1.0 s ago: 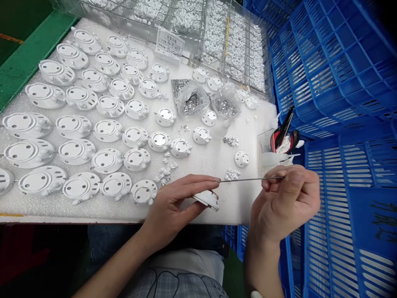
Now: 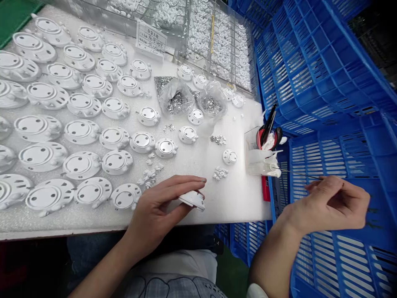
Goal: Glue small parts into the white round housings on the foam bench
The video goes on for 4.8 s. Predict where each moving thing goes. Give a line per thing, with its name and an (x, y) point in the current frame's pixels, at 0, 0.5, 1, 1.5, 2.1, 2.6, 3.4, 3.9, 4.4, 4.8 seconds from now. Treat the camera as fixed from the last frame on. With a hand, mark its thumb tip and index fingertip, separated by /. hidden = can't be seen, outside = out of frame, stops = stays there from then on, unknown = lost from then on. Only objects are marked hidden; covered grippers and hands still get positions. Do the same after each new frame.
white round housing: (193, 199) (195, 200) (201, 208) (197, 205) (193, 202) (193, 202) (195, 204) (195, 205) (196, 207) (200, 207)
thin metal applicator needle: (298, 175) (287, 171) stops
small white plastic part: hidden hidden (209, 180) (218, 191) (204, 204) (202, 203) (202, 203) (204, 204) (205, 206) hidden
left hand: (192, 198)/(209, 185) (194, 198)/(210, 186) (192, 203)/(215, 195) (190, 199)/(209, 196) (191, 197)/(198, 202) (191, 198)/(199, 204) (192, 199)/(202, 205) (188, 197)/(200, 203) (192, 202)/(201, 207) (199, 218)/(204, 215)
right hand: (331, 175)/(324, 181) (215, 189)/(212, 186) (210, 185)/(207, 184) (217, 191)/(215, 195) (204, 204)/(204, 208) (202, 204)/(202, 209) (202, 204)/(203, 208) (205, 202)/(204, 206) (203, 205)/(208, 208) (204, 217)/(207, 208)

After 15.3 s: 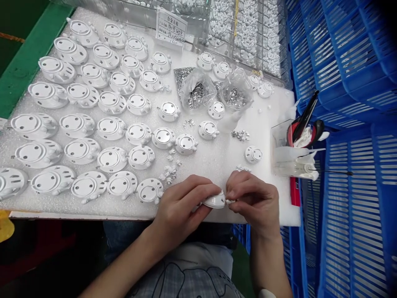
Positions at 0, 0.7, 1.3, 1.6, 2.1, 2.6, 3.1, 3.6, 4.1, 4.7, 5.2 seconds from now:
white round housing: (215, 199) (215, 203) (217, 205) (215, 203) (216, 202) (218, 200) (219, 199) (220, 201) (220, 203) (220, 202) (221, 207)
left hand: (211, 192)/(222, 195) (207, 194)/(222, 197) (209, 199)/(228, 195) (208, 197)/(227, 194) (220, 203)/(228, 194) (220, 205)/(230, 189) (220, 206)/(231, 196) (221, 209)/(234, 195) (222, 211)/(239, 196) (222, 212)/(232, 196) (223, 222)/(232, 207)
right hand: (226, 204)/(225, 199) (221, 202)/(220, 194) (222, 198)/(232, 197) (219, 199)/(230, 200) (222, 202)/(227, 198) (223, 196)/(226, 196) (224, 195)/(232, 196) (223, 195)/(230, 199) (224, 200)/(228, 201) (223, 198)/(228, 199) (222, 200)/(231, 205)

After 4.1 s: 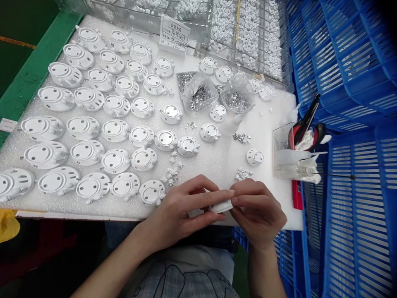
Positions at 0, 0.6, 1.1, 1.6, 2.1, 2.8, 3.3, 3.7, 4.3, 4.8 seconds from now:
white round housing: (221, 205) (221, 204) (222, 209) (221, 210) (220, 209) (215, 209) (218, 187) stops
translucent glue squeeze bottle: (231, 125) (231, 125) (231, 125) (231, 125) (231, 125) (263, 123) (292, 147) (283, 169) (278, 173) (277, 175)
left hand: (223, 213)/(241, 198) (223, 215)/(233, 199) (224, 225)/(233, 209) (225, 228)/(231, 214) (227, 228)/(232, 211) (225, 222)/(214, 196) (222, 175)/(214, 176) (220, 172)/(215, 178) (218, 173)/(216, 178) (216, 173)/(215, 178)
right hand: (225, 202)/(230, 203) (224, 201)/(229, 201) (223, 202)/(232, 207) (222, 202)/(231, 208) (224, 202)/(229, 206) (251, 124)/(256, 127) (329, 126)/(282, 149) (288, 155)/(275, 184) (274, 160)/(266, 186) (272, 165)/(268, 187)

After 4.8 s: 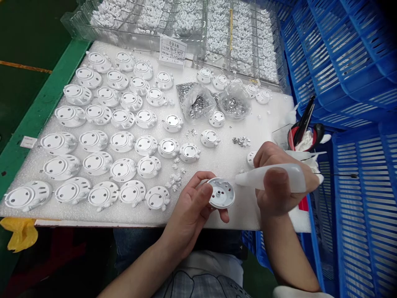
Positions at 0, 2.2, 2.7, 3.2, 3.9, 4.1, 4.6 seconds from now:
thin metal applicator needle: (335, 175) (335, 175) (333, 175) (303, 187) (254, 182) (254, 182) (261, 181)
translucent glue squeeze bottle: (273, 178) (215, 159) stops
left hand: (216, 178)/(217, 182) (214, 179)/(217, 183) (217, 182)/(217, 185) (219, 182)/(218, 188) (220, 184)/(218, 188) (221, 185)/(219, 188) (215, 180)/(219, 189)
right hand: (266, 169)/(267, 190) (374, 176)/(365, 171) (339, 160)/(333, 172) outside/(325, 182) (318, 164)/(283, 179) (313, 164)/(280, 180) (325, 156)/(288, 174)

